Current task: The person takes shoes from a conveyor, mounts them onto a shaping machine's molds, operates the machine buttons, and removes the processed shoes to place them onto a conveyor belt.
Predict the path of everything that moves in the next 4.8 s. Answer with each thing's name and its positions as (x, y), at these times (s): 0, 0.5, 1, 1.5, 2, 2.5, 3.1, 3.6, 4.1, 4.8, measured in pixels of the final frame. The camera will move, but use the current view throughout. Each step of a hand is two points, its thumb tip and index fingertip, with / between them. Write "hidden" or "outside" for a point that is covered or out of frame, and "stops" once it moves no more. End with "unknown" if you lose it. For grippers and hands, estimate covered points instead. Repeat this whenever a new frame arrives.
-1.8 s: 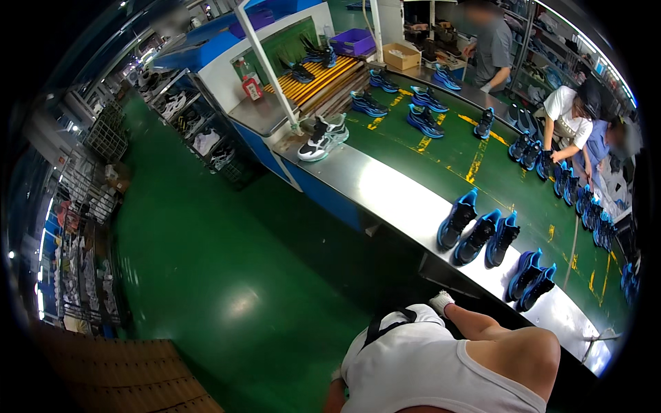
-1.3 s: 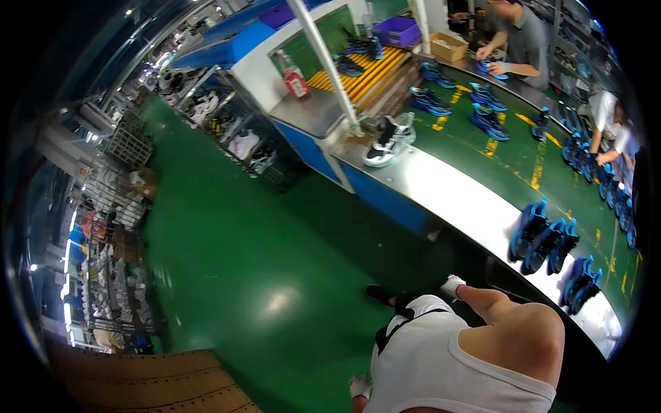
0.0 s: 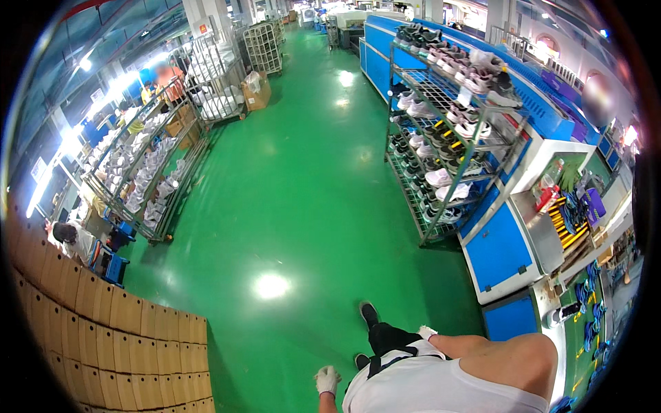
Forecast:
left hand: (331, 368)/(331, 367) (298, 293)/(296, 298) (290, 211)/(288, 217) (274, 186)/(273, 194) (274, 141)/(272, 148) (278, 115)/(278, 120) (289, 101)/(288, 106) (301, 81)/(299, 85) (306, 67)/(305, 70) (320, 57)/(319, 60)
right hand: (413, 331)/(416, 330) (374, 264)/(379, 264) (364, 221)/(365, 221) (338, 184)/(340, 185) (326, 144)/(328, 144) (323, 121)/(325, 123) (326, 107)/(327, 109) (330, 69)/(330, 70) (335, 79)/(338, 80) (346, 59)/(347, 61)

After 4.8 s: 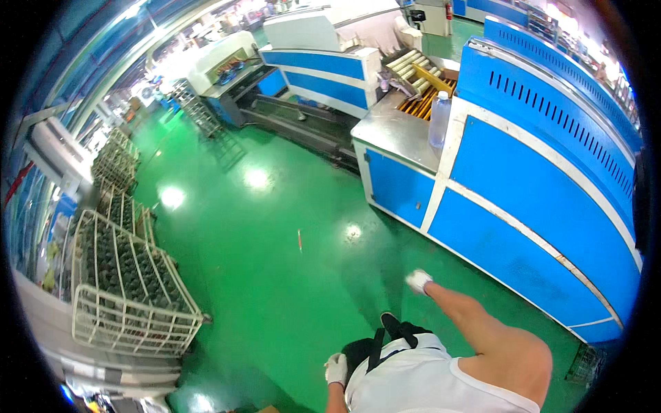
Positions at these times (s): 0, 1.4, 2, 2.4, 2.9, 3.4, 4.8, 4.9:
left hand: (341, 354)/(338, 354) (242, 221)/(243, 228) (221, 185)/(223, 190) (216, 183)/(218, 189) (216, 152)/(217, 158) (214, 115)/(214, 120) (221, 102)/(221, 107) (222, 101)/(222, 106)
right hand: (400, 276)/(405, 279) (285, 179)/(287, 182) (260, 169)/(270, 168) (234, 149)/(243, 151) (231, 126)/(238, 128) (239, 112)/(245, 115) (247, 85)/(255, 83) (248, 83)/(256, 80)

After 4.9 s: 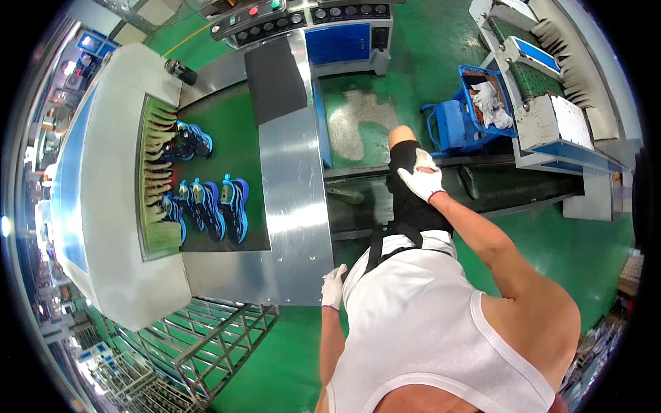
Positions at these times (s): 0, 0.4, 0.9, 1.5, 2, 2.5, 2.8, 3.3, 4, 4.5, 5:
black rectangular mat: (275, 80) (275, 80) (275, 80) (275, 80) (265, 77) (268, 84) (272, 104) (284, 150) (285, 246) (284, 248) (275, 239)
left hand: (344, 267)/(344, 269) (337, 239)/(337, 244) (355, 191)/(353, 206) (332, 100)/(335, 116) (303, 84)/(302, 90) (306, 100)/(292, 100) (310, 129)/(298, 131) (307, 150)/(298, 169) (307, 241)/(294, 260) (302, 244)/(292, 263) (295, 159)/(284, 172)
right hand: (401, 172)/(419, 150) (391, 164)/(400, 151) (398, 141)/(402, 139) (413, 110)/(419, 116) (399, 85)/(402, 84) (288, 58)/(277, 54) (296, 71)/(283, 74) (302, 106)/(290, 115) (286, 132)/(282, 129) (308, 78)/(304, 78) (304, 82)/(306, 86)

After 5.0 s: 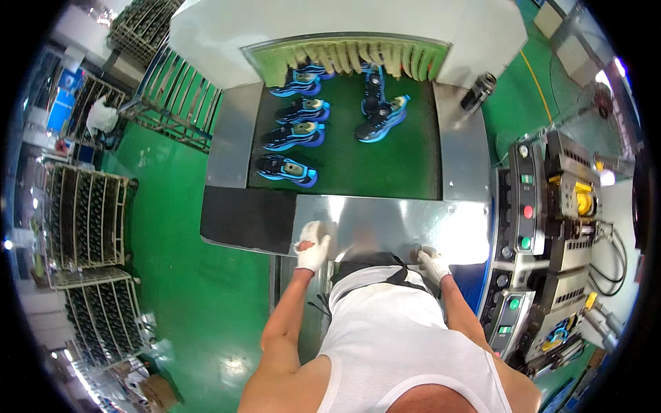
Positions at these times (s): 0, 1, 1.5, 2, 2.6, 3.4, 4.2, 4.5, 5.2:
black and blue sneaker: (286, 170) (286, 170) (303, 164) (429, 226) (511, 345) (506, 385) (559, 331) (575, 318) (575, 318)
black and blue sneaker: (559, 331) (559, 331) (559, 331) (559, 331) (559, 331) (560, 325) (451, 228) (451, 223) (457, 228)
left hand: (326, 238)/(316, 223) (281, 173)/(260, 163) (288, 147)/(290, 151) (423, 187)/(420, 196) (557, 340)/(560, 339) (565, 325)/(563, 316) (446, 243)/(442, 213) (447, 242)/(443, 217) (386, 129)/(373, 124)
right hand: (419, 254)/(418, 251) (414, 323)/(413, 322) (413, 321)/(417, 322) (451, 272)/(458, 259) (503, 340)/(492, 340) (480, 388)/(477, 389) (553, 324)/(551, 332) (548, 307)/(561, 310) (466, 318)/(482, 316)

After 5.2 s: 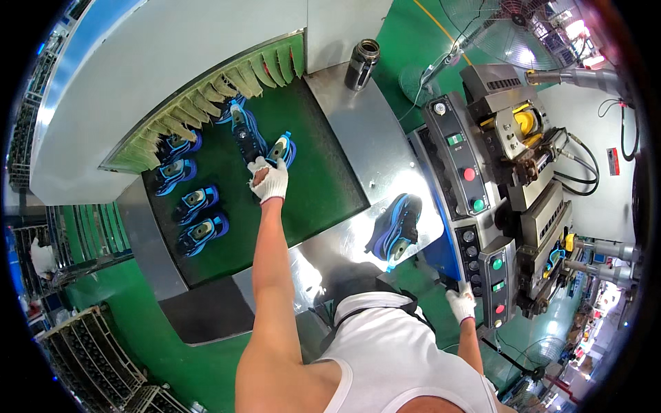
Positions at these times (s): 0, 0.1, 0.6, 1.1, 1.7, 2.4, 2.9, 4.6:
black and blue sneaker: (277, 160) (286, 166) (319, 200) (432, 232) (538, 171) (504, 129) (503, 123) (544, 120)
left hand: (281, 161)/(264, 162) (287, 170)/(274, 166) (317, 181)/(314, 178) (433, 188)/(427, 192) (531, 176)/(532, 164) (413, 204)/(408, 200) (374, 240)/(366, 236) (296, 272)/(282, 270)
right hand: (450, 292)/(465, 281) (444, 299)/(458, 289) (437, 300)/(449, 289) (448, 258)/(448, 224) (539, 182)/(535, 175) (510, 119)/(511, 123) (514, 113)/(513, 115) (470, 202)/(491, 179)

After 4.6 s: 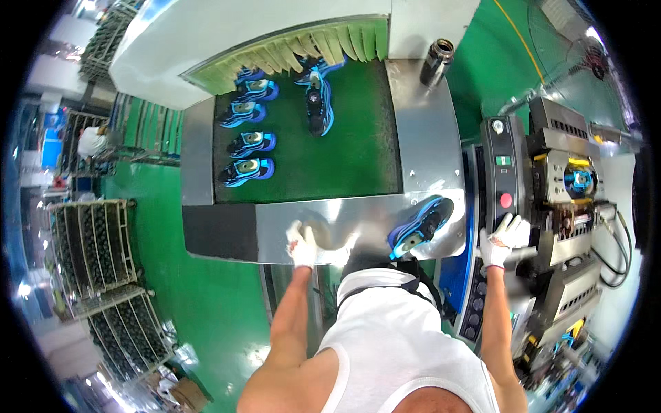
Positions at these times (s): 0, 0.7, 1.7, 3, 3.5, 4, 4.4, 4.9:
black and blue sneaker: (566, 340) (566, 340) (566, 340) (566, 340) (566, 340) (566, 340) (551, 329) (554, 329)
black and blue sneaker: (247, 171) (248, 173) (491, 347) (483, 280) (493, 298) (501, 370) (472, 393) (489, 392)
left hand: (307, 228)/(295, 222) (231, 168)/(228, 168) (521, 313)/(536, 309) (475, 260)/(473, 253) (490, 279)/(491, 269) (522, 334)/(529, 326) (544, 323)/(555, 300) (554, 312)/(555, 304)
right hand: (493, 227)/(521, 211) (422, 290)/(441, 289) (467, 357)/(477, 344) (472, 305)/(463, 307) (480, 318)/(473, 313) (477, 370)/(477, 367) (448, 390)/(449, 386) (466, 391)/(463, 390)

